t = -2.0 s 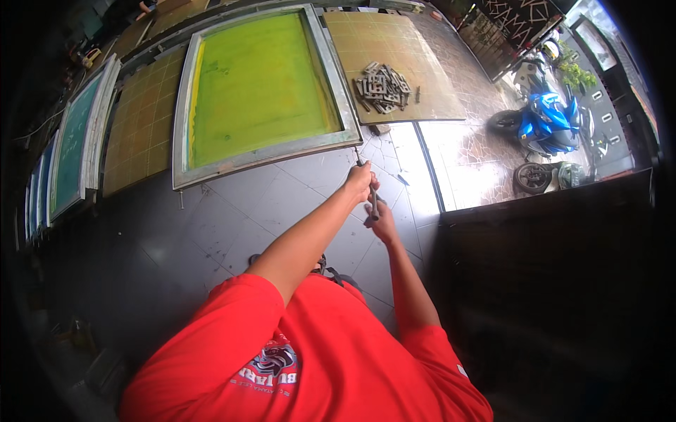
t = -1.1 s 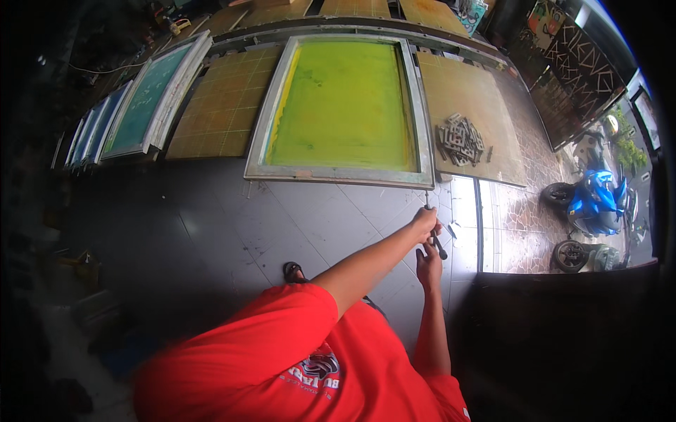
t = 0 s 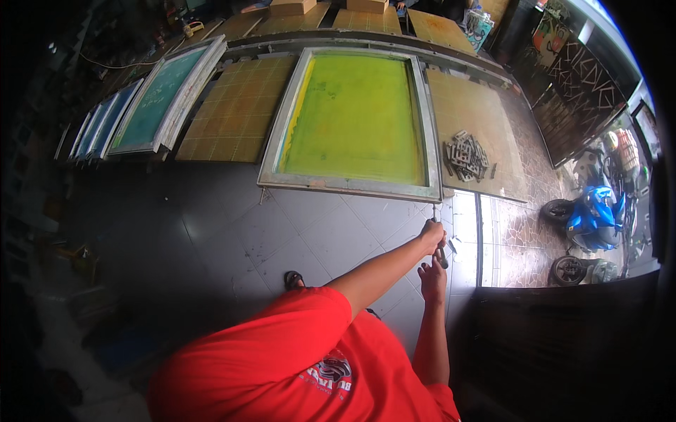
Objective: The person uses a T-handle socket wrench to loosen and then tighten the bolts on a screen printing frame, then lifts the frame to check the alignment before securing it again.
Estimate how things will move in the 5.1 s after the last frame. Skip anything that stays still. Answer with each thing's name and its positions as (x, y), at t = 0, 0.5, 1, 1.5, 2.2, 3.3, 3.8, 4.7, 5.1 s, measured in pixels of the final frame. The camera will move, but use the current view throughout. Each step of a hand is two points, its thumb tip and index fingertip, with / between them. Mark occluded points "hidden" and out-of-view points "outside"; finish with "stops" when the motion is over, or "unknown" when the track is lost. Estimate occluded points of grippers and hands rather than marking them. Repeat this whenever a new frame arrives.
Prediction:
Y-shaped metal socket wrench: (439, 248) (430, 247) (428, 248) (431, 247) (424, 247) (422, 248) (431, 248) (435, 249) (441, 245)
left hand: (440, 228)/(442, 230) (443, 239)/(432, 236) (437, 235)/(435, 237) (439, 219)/(438, 234) (433, 219)/(432, 229) (433, 219)/(432, 227) (433, 216)/(433, 226) (437, 213)/(436, 221) (434, 209)/(435, 218)
right hand: (439, 261)/(436, 250) (446, 257)/(440, 257) (414, 265)/(420, 248) (411, 257)/(416, 255) (393, 268)/(410, 247) (386, 276)/(401, 254) (438, 258)/(437, 249) (407, 267)/(415, 250) (431, 258)/(438, 249)

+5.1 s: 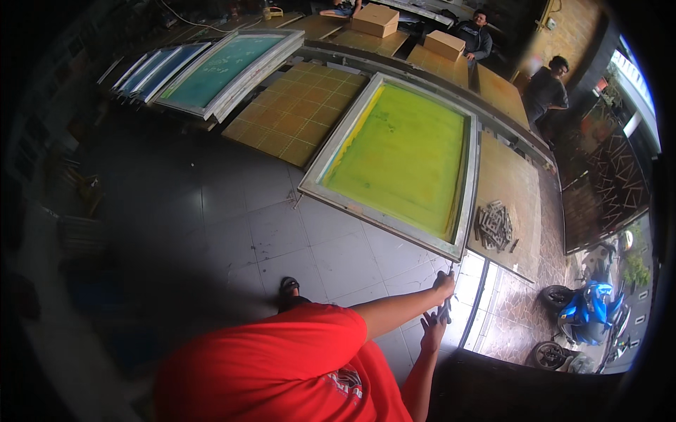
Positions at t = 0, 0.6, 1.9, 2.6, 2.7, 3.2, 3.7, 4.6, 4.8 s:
left hand: (451, 268)/(448, 276) (450, 288)/(449, 293) (449, 273)/(449, 279) (448, 273)/(450, 279) (447, 271)/(449, 278) (449, 275)/(445, 284) (447, 277)/(451, 288) (446, 274)/(447, 282) (453, 279)/(449, 286)
right hand: (434, 312)/(442, 305) (404, 307)/(424, 294) (427, 309)/(429, 305) (416, 311)/(420, 307) (415, 309)/(421, 304) (430, 302)/(436, 298) (445, 313)/(431, 305) (438, 299)/(431, 296) (439, 306)/(442, 300)

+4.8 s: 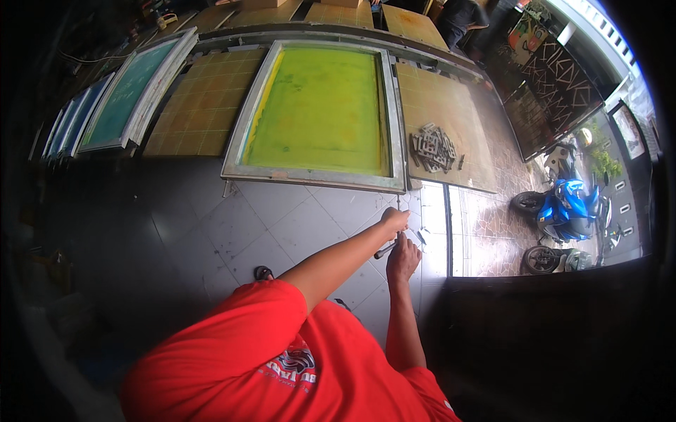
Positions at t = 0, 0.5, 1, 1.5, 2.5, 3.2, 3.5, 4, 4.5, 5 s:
right hand: (401, 243)/(402, 235) (411, 237)/(401, 236) (403, 263)/(422, 251) (404, 241)/(393, 235) (404, 243)/(391, 248) (409, 231)/(398, 238) (402, 241)/(390, 242) (394, 242)/(395, 248) (391, 238)/(387, 244) (394, 242)/(394, 250)

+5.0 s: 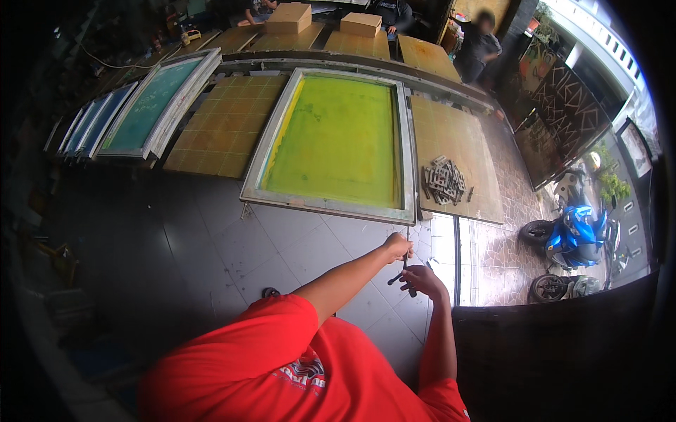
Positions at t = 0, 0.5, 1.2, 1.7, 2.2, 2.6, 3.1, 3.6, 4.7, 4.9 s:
Y-shaped metal socket wrench: (406, 270) (402, 271) (401, 272) (404, 273) (405, 274) (403, 274) (390, 287) (268, 303) (246, 269) (249, 251)
left hand: (413, 244)/(412, 247) (412, 244)/(411, 250) (413, 245)/(410, 252) (413, 245)/(418, 255) (413, 245)/(412, 250) (409, 242)/(414, 247) (406, 267)/(405, 275) (280, 278)/(276, 282) (242, 239)/(248, 248) (250, 219)/(253, 229)
right hand: (403, 271)/(403, 279) (403, 268)/(398, 271) (403, 264)/(398, 266) (408, 263)/(402, 266) (405, 263)/(406, 267) (415, 238)/(406, 244) (407, 236)/(409, 242) (405, 239)/(407, 243) (319, 256)/(313, 256) (262, 265)/(265, 260)

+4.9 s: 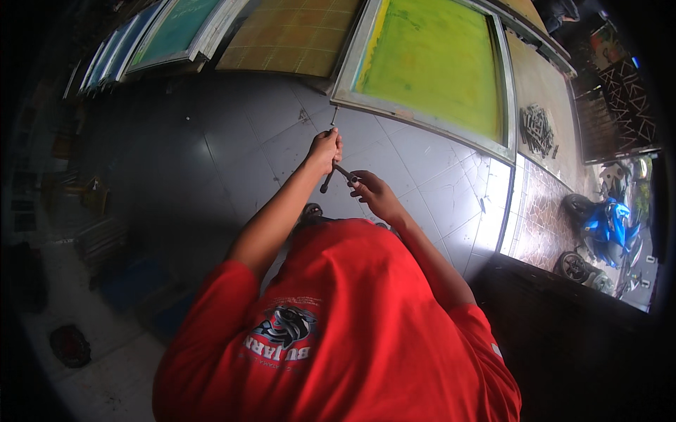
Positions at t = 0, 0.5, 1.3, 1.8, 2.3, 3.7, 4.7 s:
left hand: (335, 127)/(339, 139) (348, 128)/(347, 138) (350, 132)/(350, 141) (342, 143)/(334, 156) (336, 133)/(330, 149) (343, 128)/(344, 137) (348, 128)/(345, 138)
right hand: (355, 183)/(353, 176) (356, 170)/(345, 168) (356, 170)/(346, 165) (343, 159)/(341, 158) (352, 173)/(345, 176) (345, 177)/(347, 172) (351, 175)/(345, 179)

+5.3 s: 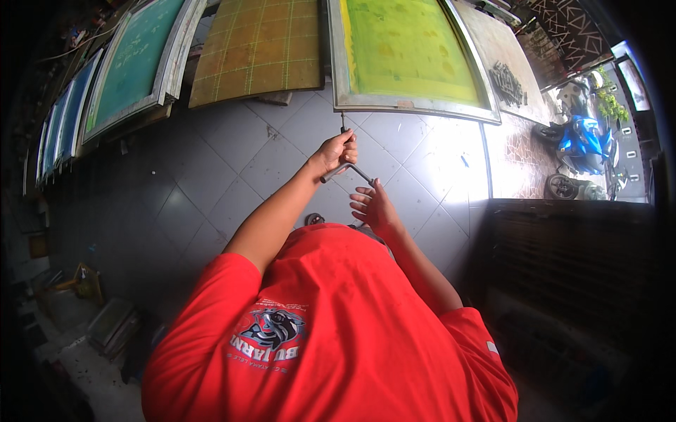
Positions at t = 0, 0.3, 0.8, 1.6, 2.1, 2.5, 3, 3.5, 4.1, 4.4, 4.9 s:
left hand: (352, 129)/(352, 140) (354, 135)/(355, 147) (355, 124)/(347, 139) (352, 125)/(344, 141) (353, 139)/(353, 149) (350, 136)/(350, 149) (351, 140)/(354, 152) (347, 139)/(353, 146) (351, 132)/(349, 142) (345, 130)/(346, 141) (345, 139)/(340, 147)
right hand: (369, 183)/(355, 186) (379, 159)/(369, 159) (361, 181)/(365, 170) (363, 184)/(361, 186) (385, 176)/(379, 180) (351, 191)/(352, 185) (366, 173)/(359, 181) (361, 165)/(352, 170) (350, 169)/(357, 176) (362, 165)/(352, 172) (355, 169)/(354, 172)

